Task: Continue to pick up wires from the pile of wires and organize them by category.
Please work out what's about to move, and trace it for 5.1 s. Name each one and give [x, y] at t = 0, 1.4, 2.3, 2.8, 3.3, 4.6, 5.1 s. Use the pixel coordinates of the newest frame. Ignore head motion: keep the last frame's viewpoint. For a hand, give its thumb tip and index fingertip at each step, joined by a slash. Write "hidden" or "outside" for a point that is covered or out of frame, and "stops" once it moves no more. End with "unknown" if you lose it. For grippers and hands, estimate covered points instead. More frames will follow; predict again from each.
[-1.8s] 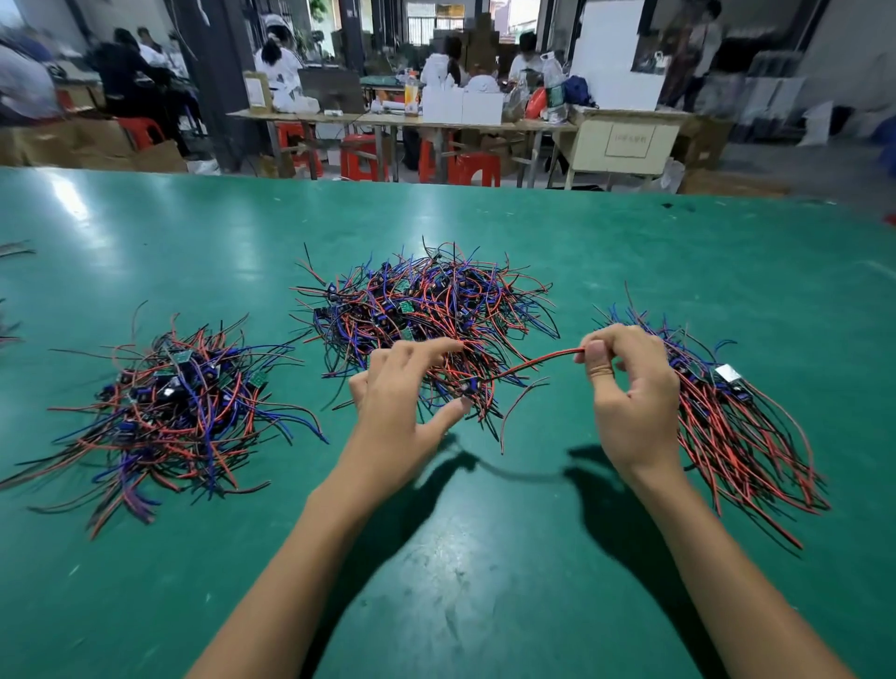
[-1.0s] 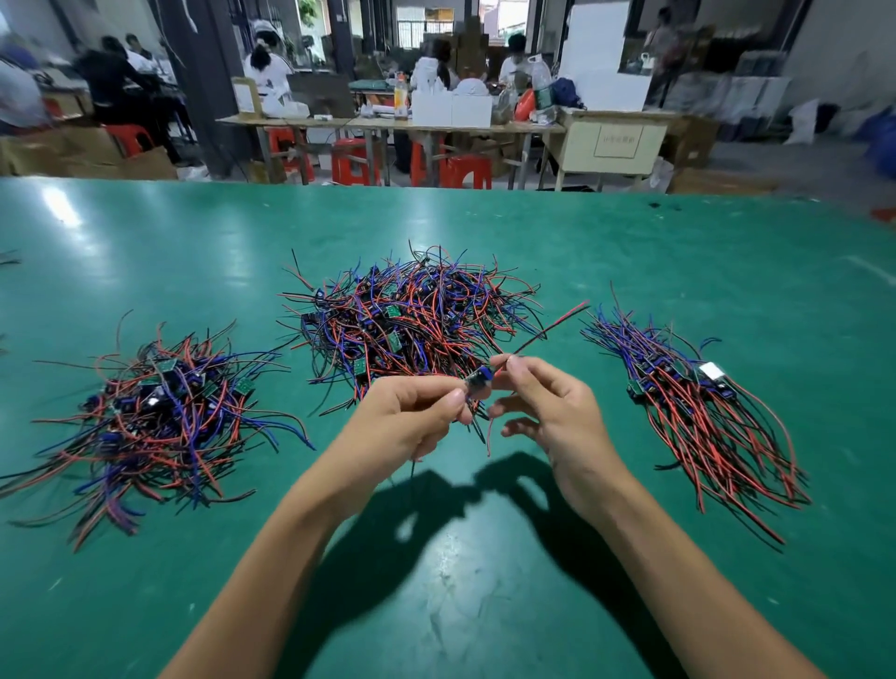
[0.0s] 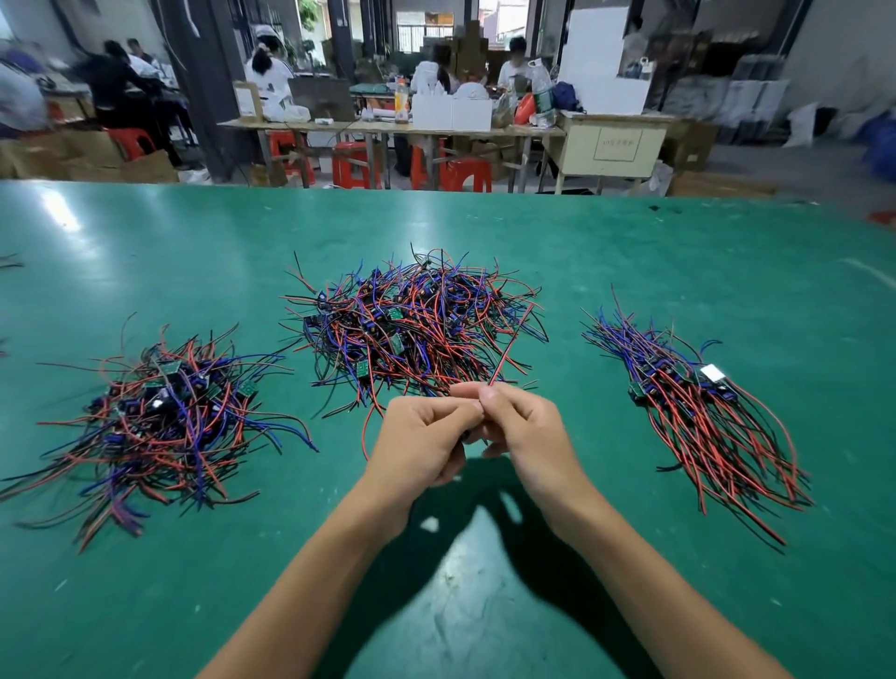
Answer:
circuit module with red and blue wires: [473, 424] [444, 368] [501, 369] [493, 385] [484, 402] [477, 467] [469, 454]
left hand: [476, 411]/[479, 445] [427, 354]/[444, 351] [427, 362]/[436, 331] [488, 392]/[497, 394] [471, 386]/[483, 398] [488, 449]/[494, 470] [484, 429]/[497, 451]
right hand: [481, 389]/[451, 395] [442, 405]/[449, 388] [512, 355]/[501, 364] [494, 368]/[489, 384] [485, 377]/[477, 384] [531, 389]/[508, 390] [552, 359]/[532, 357]

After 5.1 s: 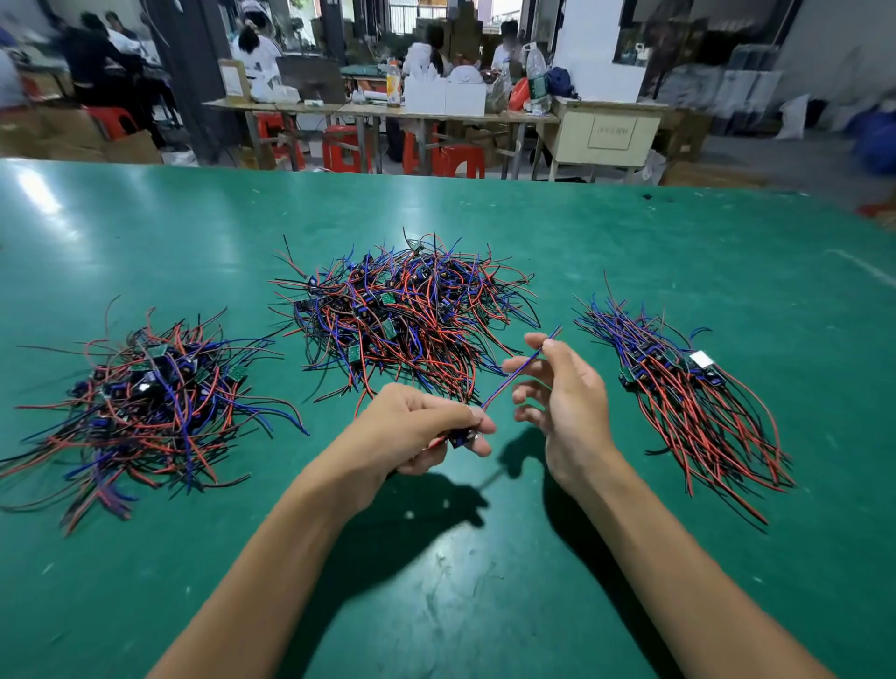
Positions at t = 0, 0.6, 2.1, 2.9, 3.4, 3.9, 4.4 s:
circuit module with red and blue wires: [461, 435] [481, 391] [661, 350] [642, 359] stops
left hand: [476, 412]/[489, 434] [451, 395]/[461, 404] [456, 377]/[468, 396] [479, 387]/[474, 394] [229, 316]/[240, 289] [344, 381]/[343, 389] [414, 404]/[383, 389]
right hand: [544, 343]/[524, 341] [531, 333]/[505, 340] [649, 250]/[633, 271] [511, 399]/[512, 398] [491, 385]/[491, 349] [441, 434]/[446, 424] [453, 417]/[459, 421]

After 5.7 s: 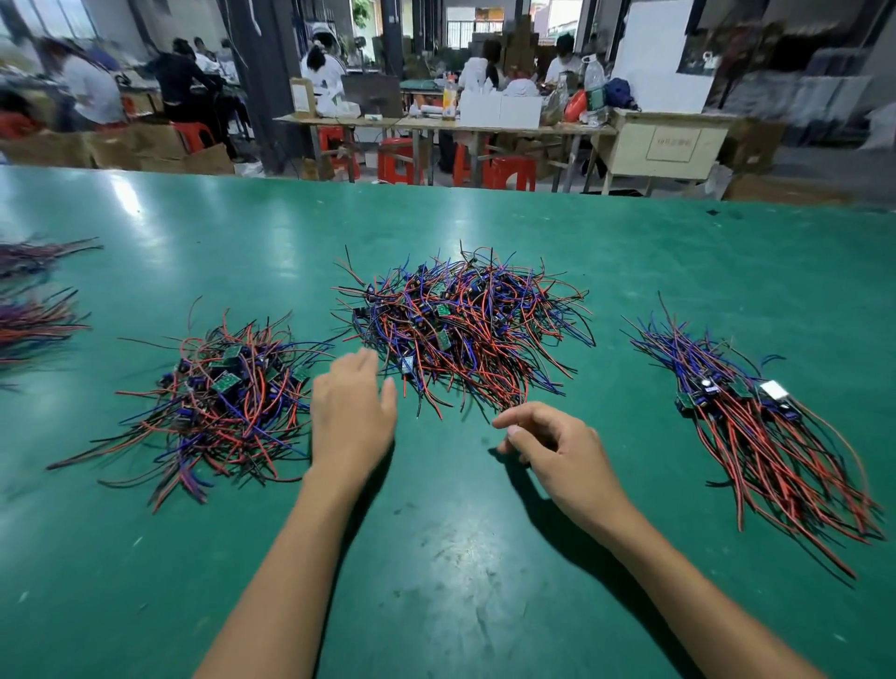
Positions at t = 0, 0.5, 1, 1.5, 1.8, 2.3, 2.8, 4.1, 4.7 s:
circuit module with red and blue wires: [407, 364] [406, 360] [518, 394] [523, 406] [531, 411] [324, 301] [249, 357] [249, 357] hidden
circuit module with red and blue wires: hidden hidden [412, 368] [412, 368] [412, 368] [412, 368] [412, 368] [417, 352] [322, 282]
left hand: [388, 374]/[377, 358] [413, 348]/[411, 367] [563, 425]/[536, 380] [528, 414]/[533, 393] [504, 415]/[520, 393] [313, 313]/[315, 299] [407, 378]/[405, 343] [426, 356]/[429, 344] [327, 298]/[309, 281]
right hand: [513, 431]/[496, 429] [506, 431]/[497, 408] [553, 378]/[526, 392] [565, 377]/[538, 377] [566, 379]/[542, 389] [535, 401]/[524, 388] [514, 430]/[502, 420] [517, 431]/[504, 430] [516, 430]/[503, 429]

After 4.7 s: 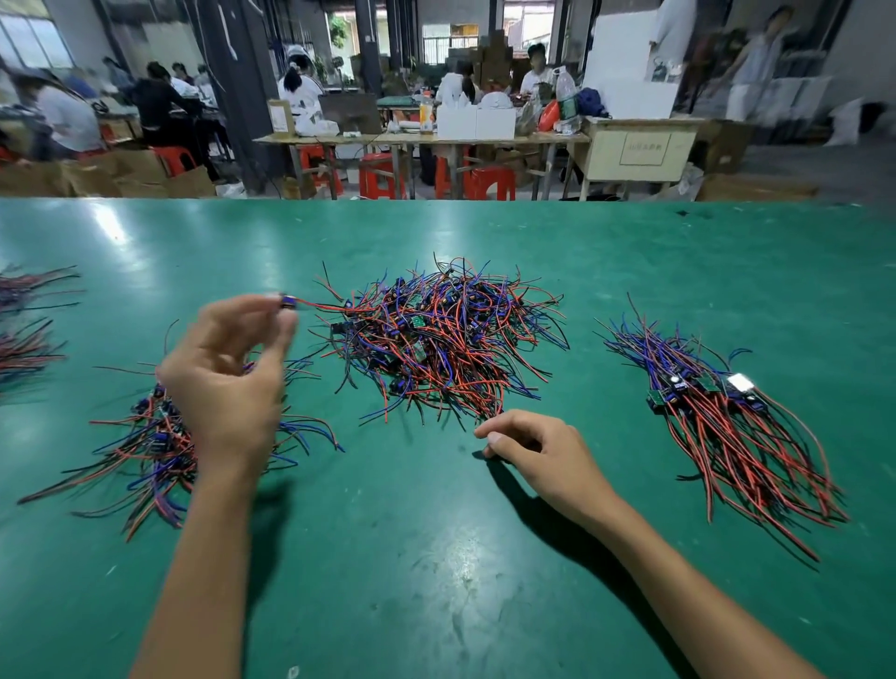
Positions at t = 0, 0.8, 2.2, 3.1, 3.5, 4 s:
circuit module with red and blue wires: [287, 301] [210, 373] hidden hidden hidden hidden
circuit module with long blue wires: hidden [359, 396] [157, 436] stops
circuit module with red and blue wires: hidden hidden [359, 402] [239, 378] [223, 377] hidden
circuit module with red and purple wires: hidden hidden hidden hidden [404, 397] [473, 421]
left hand: [293, 317]/[274, 301] [378, 394]/[374, 402] [370, 392]/[369, 400] [256, 372]/[240, 360] [414, 395]/[412, 382] [489, 440]/[479, 407]
right hand: [491, 437]/[477, 436] [489, 438]/[477, 441] [488, 434]/[488, 402] [486, 440]/[476, 427] [485, 440]/[472, 428] [486, 411]/[470, 421]

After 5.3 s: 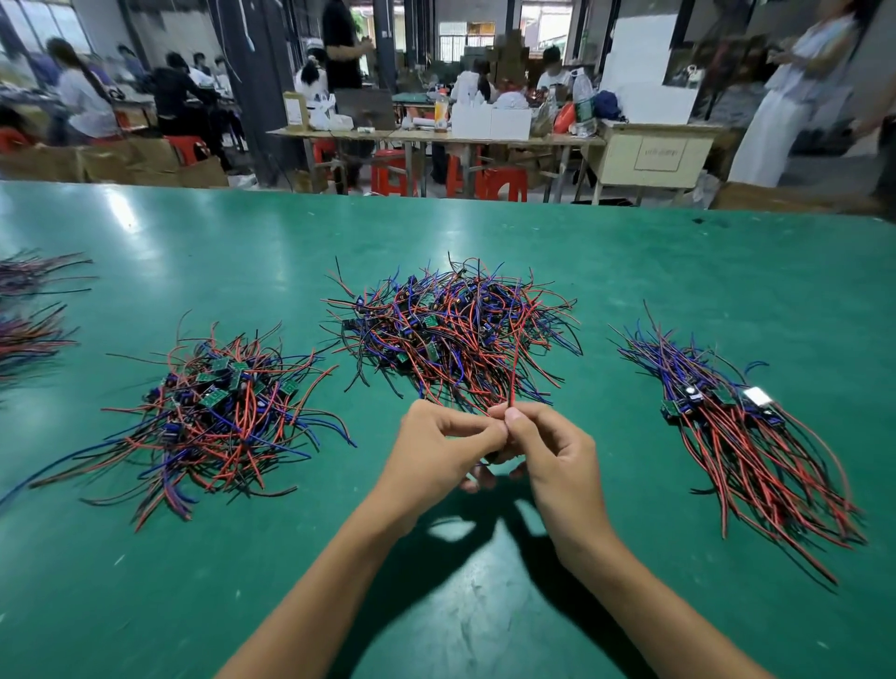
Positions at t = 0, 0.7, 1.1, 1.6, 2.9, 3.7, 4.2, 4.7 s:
circuit module with red and purple wires: [497, 445] [495, 484] [503, 437] [496, 388] [508, 431] [188, 407] [213, 401] [213, 401]
left hand: [503, 430]/[513, 444] [519, 465]/[529, 480] [520, 424]/[532, 423] [488, 373]/[498, 386] [511, 423]/[527, 440] [242, 374]/[213, 366] [430, 373]/[420, 388] [437, 388]/[441, 409]
right hand: [509, 413]/[490, 417] [578, 380]/[569, 381] [557, 384]/[536, 374] [514, 394]/[501, 407] [517, 401]/[500, 398] [501, 448]/[486, 436] [491, 453]/[478, 451] [494, 446]/[490, 414]

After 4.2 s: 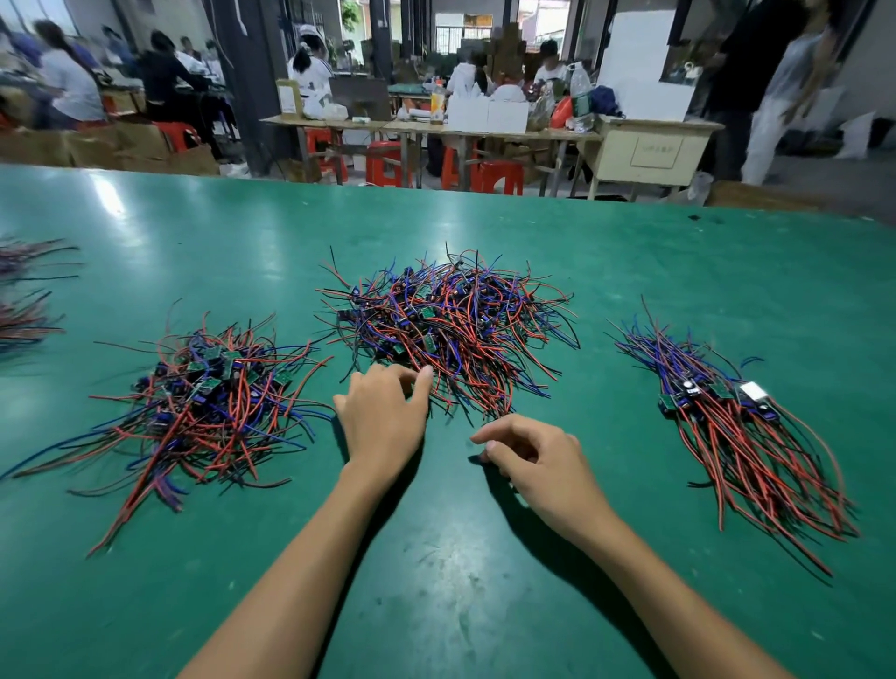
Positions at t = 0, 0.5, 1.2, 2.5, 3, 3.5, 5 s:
circuit module with red and blue wires: [412, 375] [428, 380] [510, 397] [200, 386] hidden hidden hidden
circuit module with red and blue wires: hidden hidden hidden hidden [337, 356] [490, 411] [216, 320]
left hand: [428, 364]/[416, 379] [435, 378]/[438, 400] [483, 376]/[502, 391] [319, 354]/[338, 335] [361, 353]/[344, 363] [483, 385]/[473, 393] [224, 337]/[215, 320]
right hand: [489, 444]/[476, 442] [492, 438]/[488, 405] [599, 363]/[541, 375] [540, 405]/[507, 394] [521, 420]/[493, 410] [489, 430]/[511, 363] [531, 395]/[515, 377]

